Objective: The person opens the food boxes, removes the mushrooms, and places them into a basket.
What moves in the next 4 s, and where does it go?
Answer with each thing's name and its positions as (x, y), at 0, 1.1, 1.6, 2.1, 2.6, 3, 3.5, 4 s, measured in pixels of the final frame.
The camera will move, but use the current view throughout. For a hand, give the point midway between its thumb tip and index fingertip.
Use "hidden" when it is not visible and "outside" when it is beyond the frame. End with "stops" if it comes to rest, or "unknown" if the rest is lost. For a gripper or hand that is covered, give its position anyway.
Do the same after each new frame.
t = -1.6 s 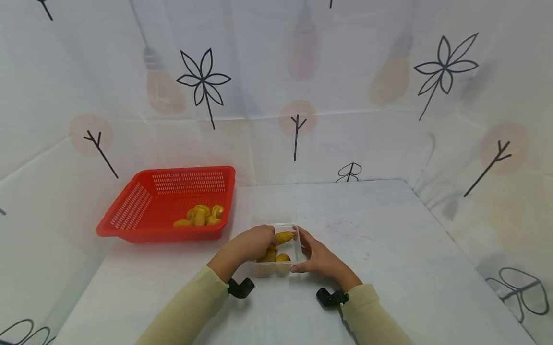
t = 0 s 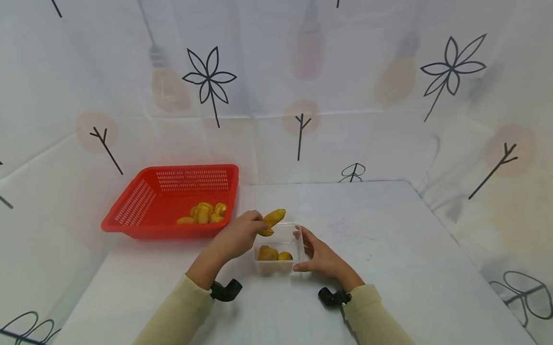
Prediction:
yellow toy mushroom: (270, 221) (239, 206) (224, 202) (210, 201) (203, 204) (196, 205) (191, 208) (187, 213)
left hand: (274, 236) (242, 222) (226, 215) (214, 214) (205, 215) (198, 215) (192, 218) (191, 219)

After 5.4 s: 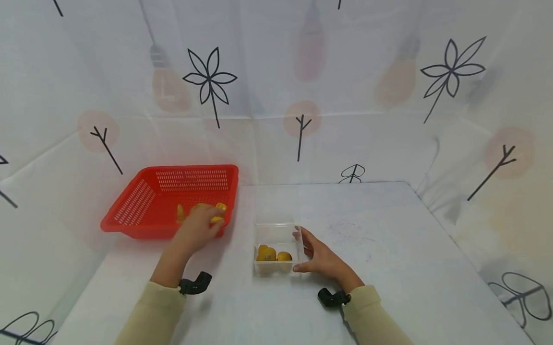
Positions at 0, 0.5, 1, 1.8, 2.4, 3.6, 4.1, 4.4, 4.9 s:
yellow toy mushroom: (267, 254) (267, 254) (267, 254) (267, 254) hidden (269, 257) (271, 252) (269, 250) (269, 243)
left hand: (231, 221) (251, 227) (266, 234) (284, 246) (287, 254) (282, 257) (283, 256) (282, 253) (281, 249)

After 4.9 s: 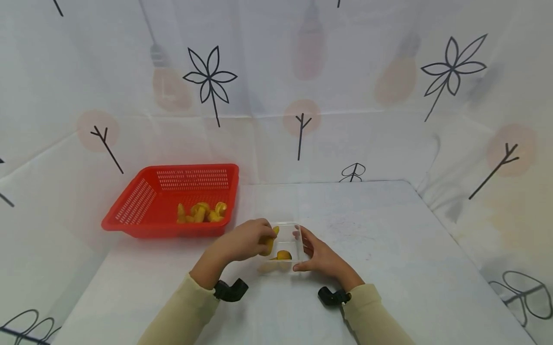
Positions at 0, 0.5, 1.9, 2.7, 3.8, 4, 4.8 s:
yellow toy mushroom: (270, 241) (265, 235) (232, 213) (215, 205) (212, 212) (214, 213) hidden
left hand: (281, 248) (278, 243) (244, 216) (226, 208) (222, 212) (225, 213) (248, 219)

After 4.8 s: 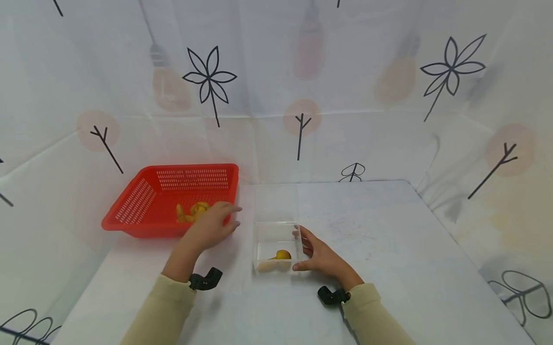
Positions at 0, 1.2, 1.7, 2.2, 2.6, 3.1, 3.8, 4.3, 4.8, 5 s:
yellow toy mushroom: (283, 256) (283, 256) (283, 256) (283, 256) (284, 253) (285, 250) (286, 254) (285, 250) (285, 243) (284, 239)
left hand: (248, 219) (280, 236) (290, 243) (299, 252) (301, 257) (299, 259) (298, 260) (300, 254) (301, 244) (300, 241)

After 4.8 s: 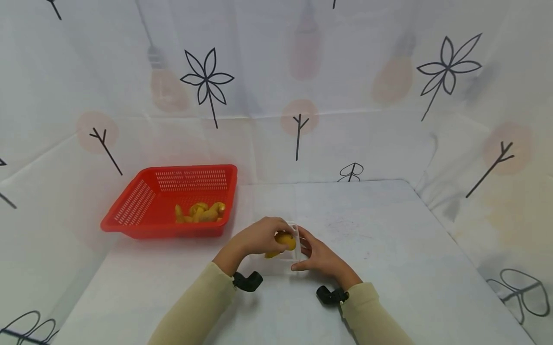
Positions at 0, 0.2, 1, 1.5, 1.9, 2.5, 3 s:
yellow toy mushroom: (283, 242) (282, 239) (266, 227) (254, 217) (239, 210) (224, 204) (209, 201)
left hand: (299, 243) (298, 241) (281, 225) (268, 216) (252, 208) (236, 201) (221, 196)

